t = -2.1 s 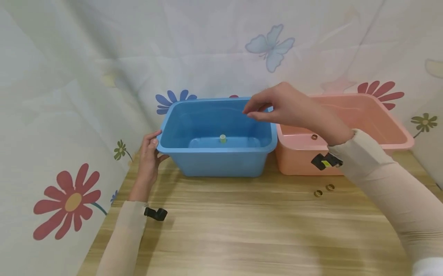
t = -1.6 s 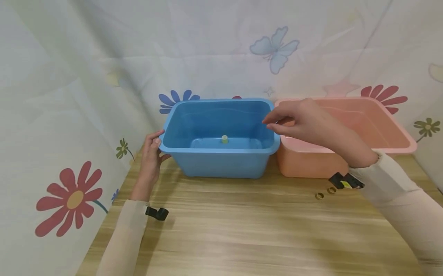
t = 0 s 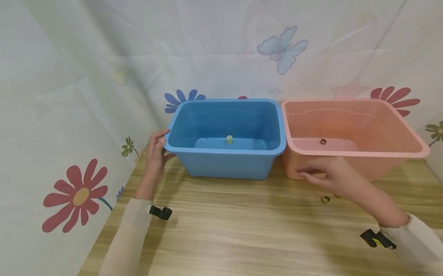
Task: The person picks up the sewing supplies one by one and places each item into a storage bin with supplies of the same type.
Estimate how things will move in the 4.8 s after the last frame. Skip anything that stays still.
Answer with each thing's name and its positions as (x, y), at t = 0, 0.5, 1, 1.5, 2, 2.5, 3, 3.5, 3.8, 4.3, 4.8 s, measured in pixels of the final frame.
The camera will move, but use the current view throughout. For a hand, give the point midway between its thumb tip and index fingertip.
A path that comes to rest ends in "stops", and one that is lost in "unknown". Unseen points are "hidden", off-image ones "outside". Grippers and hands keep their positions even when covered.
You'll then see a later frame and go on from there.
gold ring thimble: (338, 195) (338, 195) (338, 195) (338, 195) (338, 193) (341, 191) (342, 190) (342, 186) (338, 185) (335, 181) (334, 176)
right hand: (294, 173) (316, 185) (329, 191) (332, 194) (330, 193) (333, 191) (333, 191) (333, 188) (330, 186) (326, 182) (326, 178)

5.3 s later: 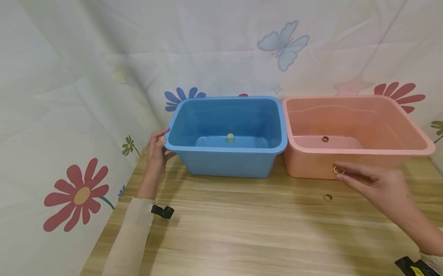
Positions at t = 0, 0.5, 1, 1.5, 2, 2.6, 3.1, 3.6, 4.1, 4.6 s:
gold ring thimble: (338, 169) (343, 165) (344, 160) (346, 153) (350, 149) (351, 140) (350, 133) (352, 126) (352, 119) (350, 111)
right hand: (330, 173) (334, 168) (335, 164) (338, 158) (339, 152) (341, 144) (341, 138) (342, 131) (344, 124) (341, 115)

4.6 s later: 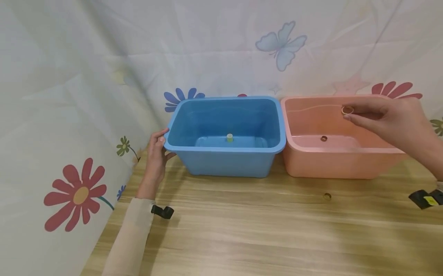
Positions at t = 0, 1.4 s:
gold ring thimble: (347, 110) (340, 97)
right hand: (339, 114) (333, 101)

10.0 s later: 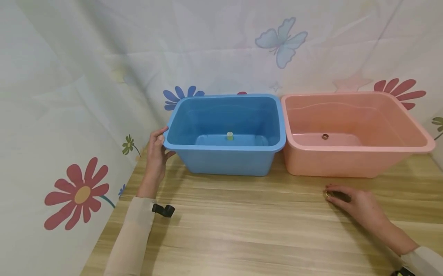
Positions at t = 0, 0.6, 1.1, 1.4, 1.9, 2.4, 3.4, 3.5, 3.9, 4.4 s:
gold ring thimble: (328, 194) (332, 188) (335, 184) (336, 182) (340, 178) (340, 174) (340, 168) (340, 167) (340, 164) (342, 159)
right hand: (319, 194) (323, 188) (327, 184) (328, 184) (333, 180) (333, 176) (332, 170) (332, 169) (333, 166) (334, 162)

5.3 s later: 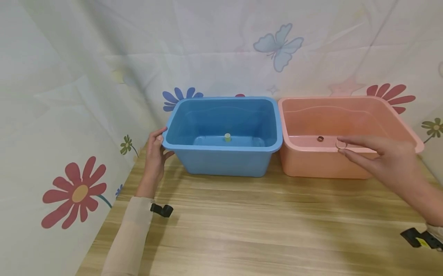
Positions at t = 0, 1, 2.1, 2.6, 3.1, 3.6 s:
gold ring thimble: (341, 144) (350, 133) (355, 118) (352, 110) (342, 95) (341, 87)
right hand: (334, 149) (344, 138) (348, 123) (344, 116) (334, 100) (335, 91)

